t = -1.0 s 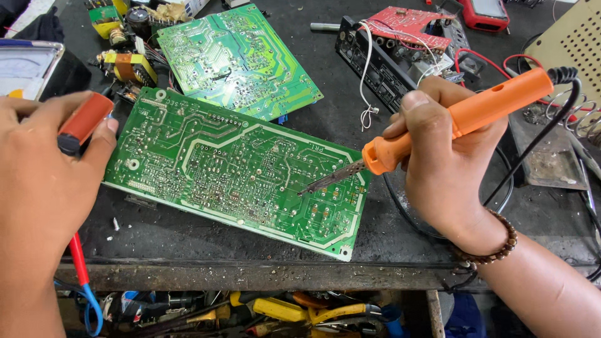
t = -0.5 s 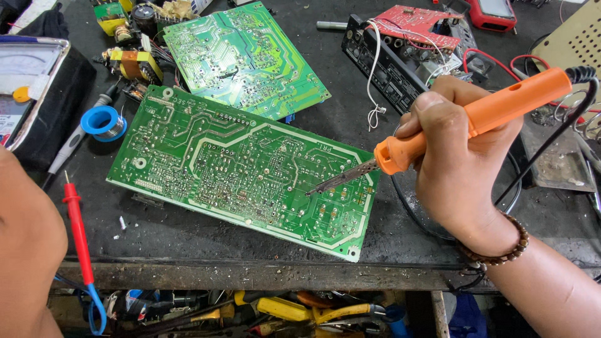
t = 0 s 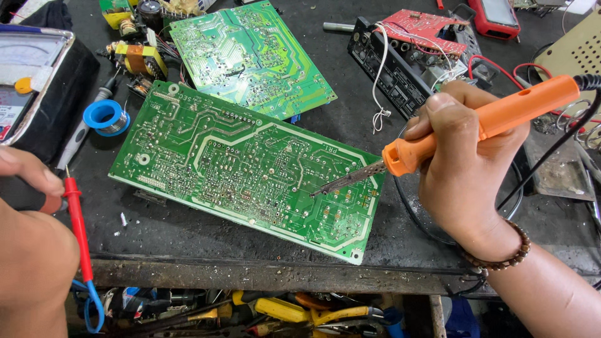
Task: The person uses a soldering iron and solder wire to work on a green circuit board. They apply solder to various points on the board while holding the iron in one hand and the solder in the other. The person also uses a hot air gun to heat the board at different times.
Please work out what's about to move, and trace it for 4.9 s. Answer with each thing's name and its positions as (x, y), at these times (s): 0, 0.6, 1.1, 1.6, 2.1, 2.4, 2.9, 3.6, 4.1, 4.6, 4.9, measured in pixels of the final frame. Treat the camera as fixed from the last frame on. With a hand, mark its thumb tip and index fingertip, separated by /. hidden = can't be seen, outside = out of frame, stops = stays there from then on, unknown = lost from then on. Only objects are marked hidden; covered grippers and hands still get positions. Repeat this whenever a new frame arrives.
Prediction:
orange soldering iron: (481, 124) (462, 107) (460, 103) (462, 103) (465, 105) (467, 110) (467, 110) (466, 112) (462, 107) (459, 106) (453, 102)
red and black desoldering pump: (26, 194) (34, 210) (65, 222) (37, 247) (37, 272) (34, 235) (37, 229) (36, 235) (37, 231) stops
left hand: (46, 222)/(49, 189) (70, 209)/(43, 169) (113, 206)/(91, 168) (104, 221)/(87, 196) outside/(31, 248) (15, 252)/(73, 230) (43, 241)/(24, 197) (58, 241)/(35, 200) (54, 236)/(34, 200) (56, 237)/(30, 197) (54, 238)/(36, 196)
right hand: (438, 112)/(420, 146) (426, 69)/(406, 132) (429, 69)/(406, 126) (431, 71)/(403, 126) (441, 74)/(402, 129) (438, 83)/(407, 134) (435, 84)/(405, 131) (437, 82)/(411, 129) (441, 70)/(404, 128) (439, 73)/(405, 126) (427, 70)/(404, 123)

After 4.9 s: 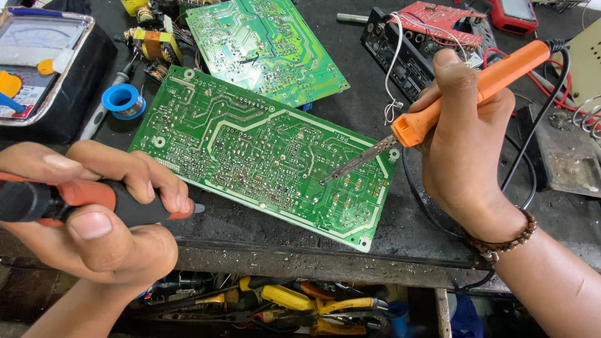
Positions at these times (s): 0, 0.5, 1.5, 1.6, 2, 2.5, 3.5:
red and black desoldering pump: (73, 199) (39, 196) (45, 198) (44, 199) (41, 201) (43, 200) outside
left hand: (90, 206)/(69, 168) (82, 201)/(75, 170) (84, 204)/(69, 171) (83, 203)/(70, 172) (79, 205)/(70, 170) (84, 207)/(71, 170) outside/(36, 242)
right hand: (448, 59)/(422, 114) (443, 69)/(432, 108) (442, 73)/(432, 113) (442, 73)/(433, 112) (442, 74)/(437, 106) (441, 76)/(435, 107) (441, 72)/(434, 122)

